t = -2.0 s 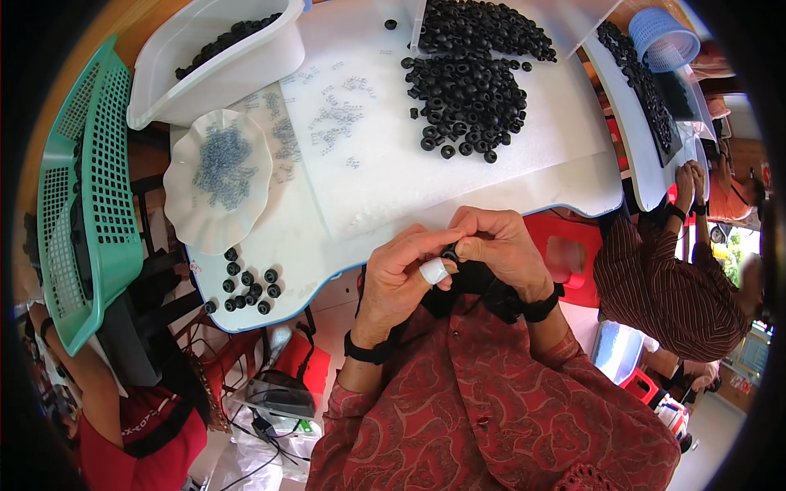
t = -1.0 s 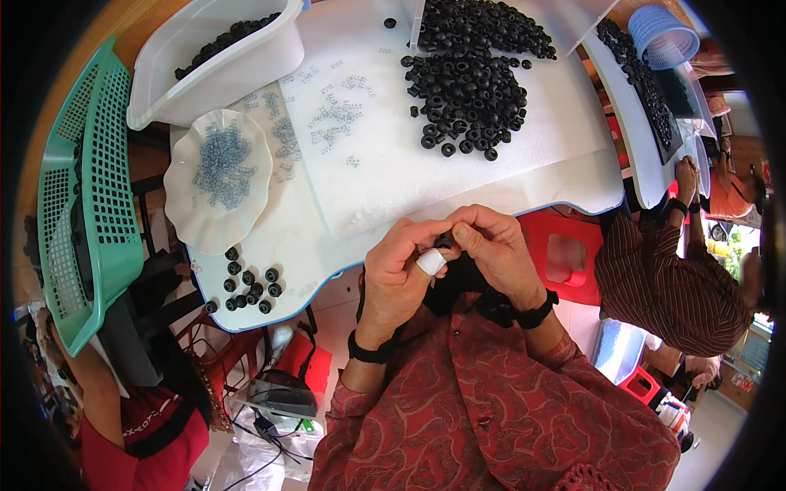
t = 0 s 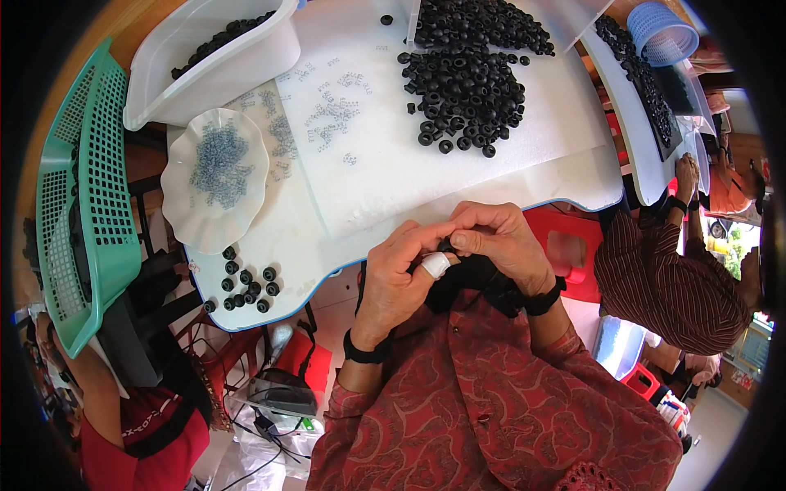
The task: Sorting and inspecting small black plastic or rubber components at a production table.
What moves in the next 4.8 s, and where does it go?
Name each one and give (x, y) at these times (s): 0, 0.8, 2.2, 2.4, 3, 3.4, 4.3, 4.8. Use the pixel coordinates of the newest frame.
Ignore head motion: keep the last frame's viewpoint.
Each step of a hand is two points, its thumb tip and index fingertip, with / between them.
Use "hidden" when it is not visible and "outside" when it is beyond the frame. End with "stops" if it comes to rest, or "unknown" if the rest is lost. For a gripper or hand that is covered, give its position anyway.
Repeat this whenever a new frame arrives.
small black round component: (445, 244) (445, 244) (424, 240) (423, 239) (430, 243) (439, 276) (451, 325) (451, 338)
left hand: (450, 258)/(452, 227) (446, 256)/(452, 225) (424, 253)/(423, 225) (422, 252)/(422, 224) (427, 251)/(430, 223) (439, 284)/(447, 261) (450, 329)/(460, 308) (457, 338)/(457, 314)
right hand: (455, 237)/(449, 239) (453, 235)/(447, 237) (430, 256)/(430, 223) (429, 255)/(429, 221) (442, 259)/(438, 218) (456, 275)/(451, 238) (468, 318)/(459, 293) (466, 333)/(455, 300)

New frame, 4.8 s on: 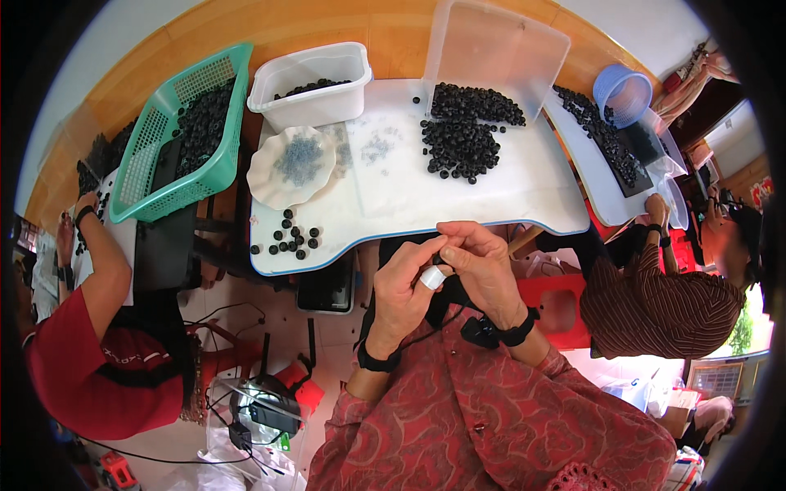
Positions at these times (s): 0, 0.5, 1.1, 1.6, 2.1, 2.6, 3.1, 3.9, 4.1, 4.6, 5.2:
small black round component: (437, 259) (436, 257) (428, 257) (429, 256) (428, 253) (426, 249) (427, 250) (425, 256) (426, 256) stops
left hand: (442, 266)/(441, 237) (442, 264)/(440, 240) (429, 261)/(431, 243) (431, 260)/(432, 237) (422, 259)/(423, 245) (420, 258)/(422, 246) (425, 259)/(423, 238) (430, 262)/(430, 243) (433, 261)/(431, 242) (427, 259)/(426, 244) (427, 253)/(428, 239)
right hand: (447, 249)/(439, 225) (449, 250)/(438, 231) (441, 248)/(429, 231) (440, 248)/(433, 227) (438, 248)/(433, 239) (437, 249)/(430, 241) (435, 248)/(429, 245) (436, 251)/(428, 255) (437, 250)/(428, 251) stops

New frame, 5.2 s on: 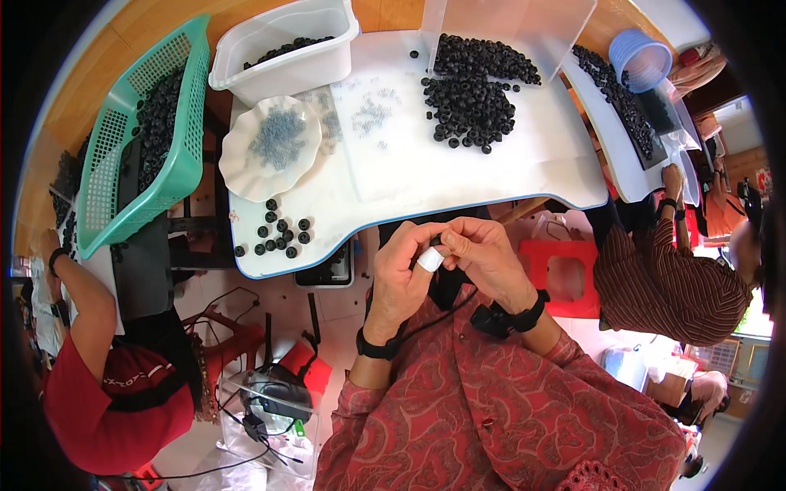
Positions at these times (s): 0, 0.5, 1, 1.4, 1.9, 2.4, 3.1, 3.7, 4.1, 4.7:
left hand: (441, 245)/(442, 228) (441, 250)/(441, 228) (439, 254)/(446, 231) (442, 253)/(445, 232) (427, 243)/(430, 227) (425, 241)/(430, 222) (418, 241)/(426, 225) stops
right hand: (449, 233)/(437, 236) (451, 234)/(439, 237) (451, 235)/(443, 244) (455, 235)/(442, 243) (455, 237)/(445, 234) (451, 239)/(444, 234) (444, 246)/(440, 238) (440, 248)/(440, 244) (435, 251)/(442, 239) (432, 255)/(440, 243)

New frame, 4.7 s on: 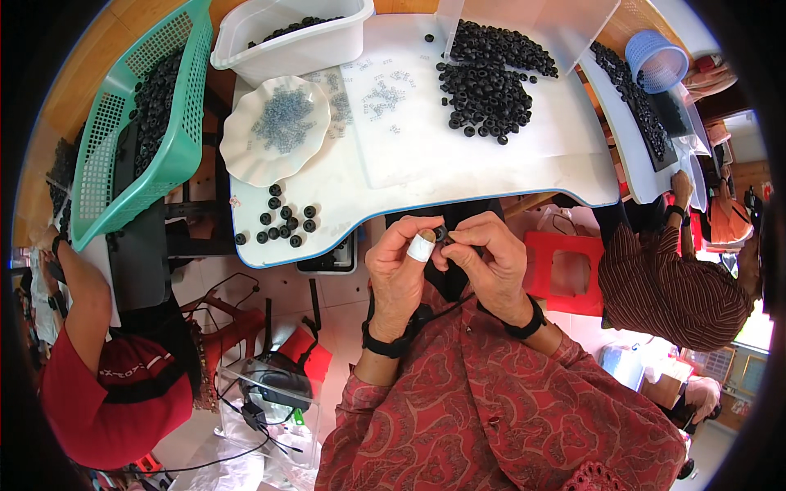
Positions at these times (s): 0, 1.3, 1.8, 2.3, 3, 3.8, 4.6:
left hand: (430, 234)/(439, 220) (429, 233)/(423, 210) (431, 234)/(441, 218) (429, 234)/(437, 218) (430, 240)/(441, 229) (430, 235)/(425, 212) (469, 268)/(450, 205)
right hand: (446, 248)/(455, 237) (450, 249)/(446, 217) (453, 243)/(458, 232) (452, 247)/(454, 238) (449, 248)/(458, 234) (442, 249)/(443, 221) (452, 250)/(457, 222)

